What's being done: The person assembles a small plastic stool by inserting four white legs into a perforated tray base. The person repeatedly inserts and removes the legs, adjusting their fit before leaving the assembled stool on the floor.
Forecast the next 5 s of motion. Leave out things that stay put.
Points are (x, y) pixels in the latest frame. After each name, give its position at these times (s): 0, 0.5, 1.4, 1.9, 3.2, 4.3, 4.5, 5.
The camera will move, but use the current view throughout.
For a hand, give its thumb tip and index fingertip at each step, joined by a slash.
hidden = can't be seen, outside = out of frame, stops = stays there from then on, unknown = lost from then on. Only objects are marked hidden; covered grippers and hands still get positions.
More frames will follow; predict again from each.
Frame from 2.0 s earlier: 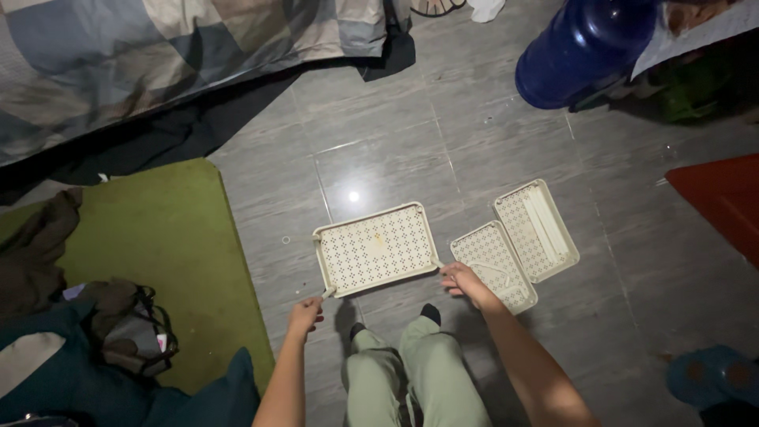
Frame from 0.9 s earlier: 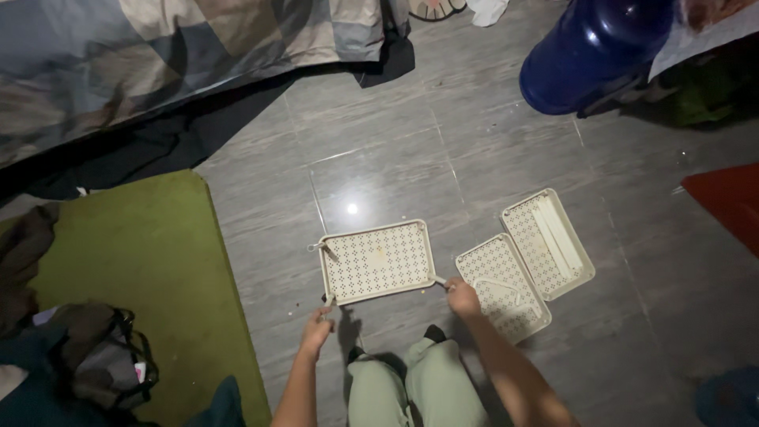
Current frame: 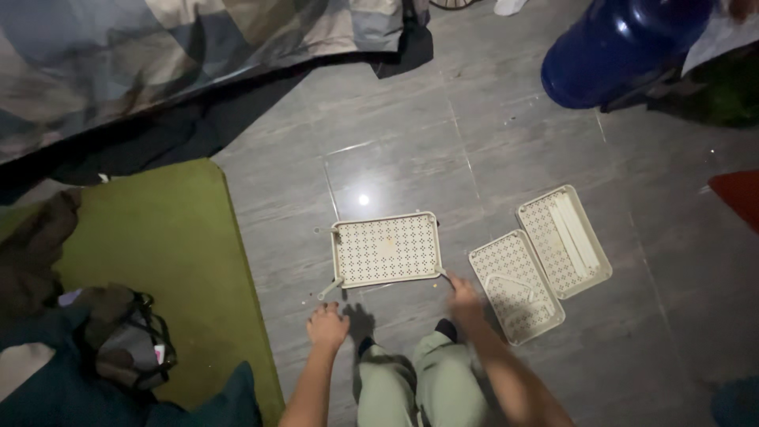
perforated cream tray base with caster wheels and legs: (387, 249) (405, 261) stops
white plastic tube leg: hidden hidden hidden hidden (569, 262) (496, 257) (471, 253) (427, 256)
left hand: (346, 315)/(334, 301) (384, 318)/(382, 287) (534, 314)/(551, 294) (538, 278)/(549, 263) (541, 268)/(554, 262) (439, 242)/(433, 230) (409, 256)/(399, 243) (351, 279)/(332, 259)
right hand: (449, 287)/(448, 265) (474, 324)/(493, 293) (575, 361)/(609, 354) (573, 320)/(599, 317) (578, 301)/(584, 298) (548, 282)/(551, 273) (530, 266)/(533, 252) (507, 248)/(501, 229)

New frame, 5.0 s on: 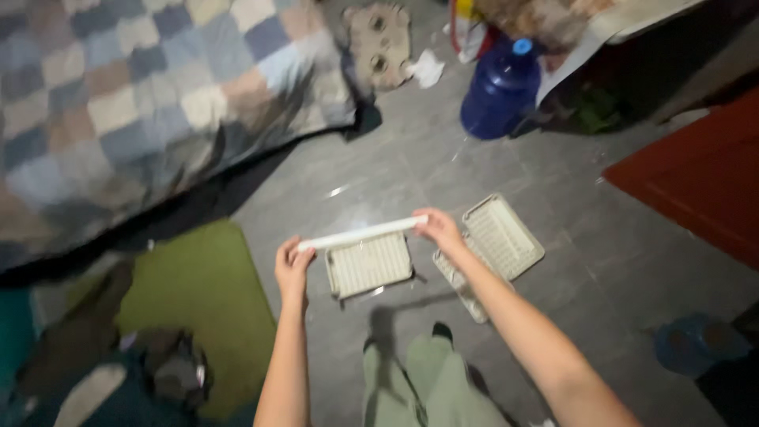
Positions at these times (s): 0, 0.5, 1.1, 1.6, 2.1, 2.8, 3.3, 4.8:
white plastic tube leg: (362, 232) (368, 225) (369, 232) (384, 237) (397, 244) (397, 231) (384, 251) (427, 245)
left hand: (309, 248)/(297, 238) (309, 251)/(304, 247) (313, 254)/(312, 249) (341, 229)/(330, 226) (390, 251)/(378, 239) (332, 264)/(345, 259) (368, 282)/(348, 264) (397, 315)/(388, 300)
right hand: (419, 224)/(415, 213) (429, 209)/(429, 199) (435, 212)/(436, 205) (430, 250)/(427, 245) (399, 241)/(393, 237) (415, 226)/(431, 198) (404, 242)/(415, 228) (436, 250)/(440, 249)

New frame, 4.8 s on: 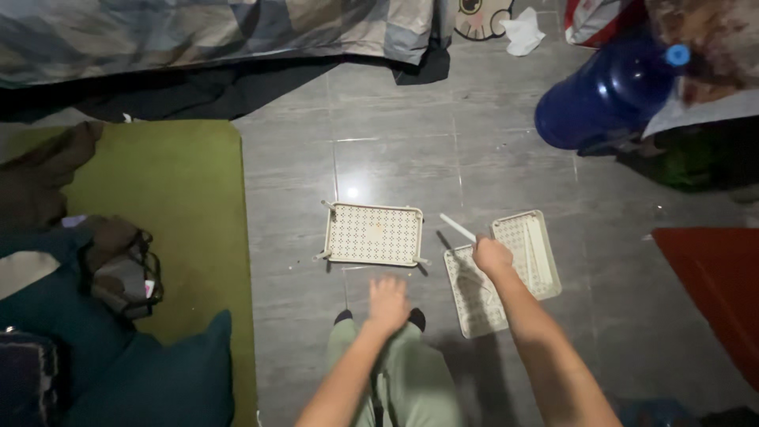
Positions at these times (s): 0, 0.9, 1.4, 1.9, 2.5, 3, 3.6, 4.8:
perforated cream tray base with caster wheels and legs: (375, 235) (361, 232) (357, 234) (352, 240) (352, 243) (361, 246) (355, 248) (363, 239)
white plastic tube leg: (465, 232) (431, 239) (421, 245) (411, 241) (421, 248) (437, 262) (396, 275) (423, 241)
left hand: (405, 301)/(400, 280) (409, 305)/(415, 299) (406, 312)/(413, 300) (410, 323)/(416, 304) (409, 324)/(415, 312) (351, 296)/(362, 294) (327, 285)/(316, 296) (339, 223)/(301, 215)
right hand: (474, 244)/(478, 242) (442, 247)/(445, 246) (432, 252)/(430, 248) (414, 247)/(414, 246) (430, 255)/(430, 253) (443, 263)/(444, 263) (429, 273)/(426, 275) (443, 246)/(452, 242)

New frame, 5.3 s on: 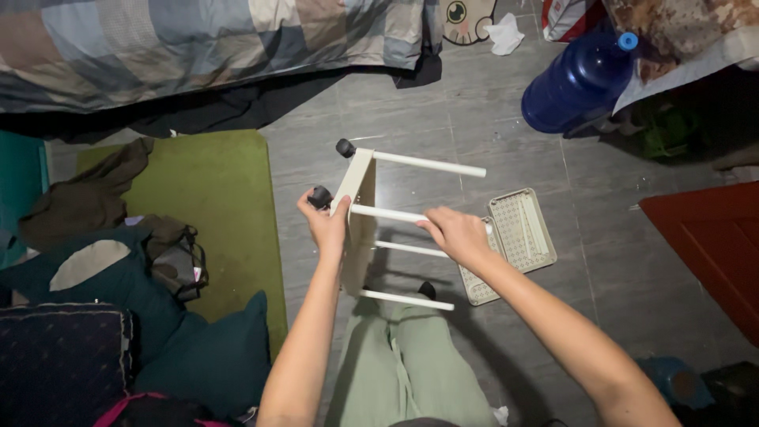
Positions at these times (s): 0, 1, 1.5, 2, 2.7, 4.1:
perforated cream tray base with caster wheels and legs: (357, 221) (367, 197) (367, 206) (352, 229) (354, 238) (361, 212)
white plastic tube leg: (410, 218) (442, 198) (420, 241) (418, 223) (407, 245) (410, 235)
left hand: (347, 197)/(314, 189) (378, 218)/(352, 176) (370, 240)/(356, 186) (360, 242)/(334, 200) (358, 254)/(340, 213) (368, 240)/(355, 199)
right hand: (418, 223)/(426, 216) (444, 208)/(455, 198) (434, 238)/(440, 257) (418, 234)/(422, 219) (413, 245)/(416, 243) (418, 239)/(428, 249)

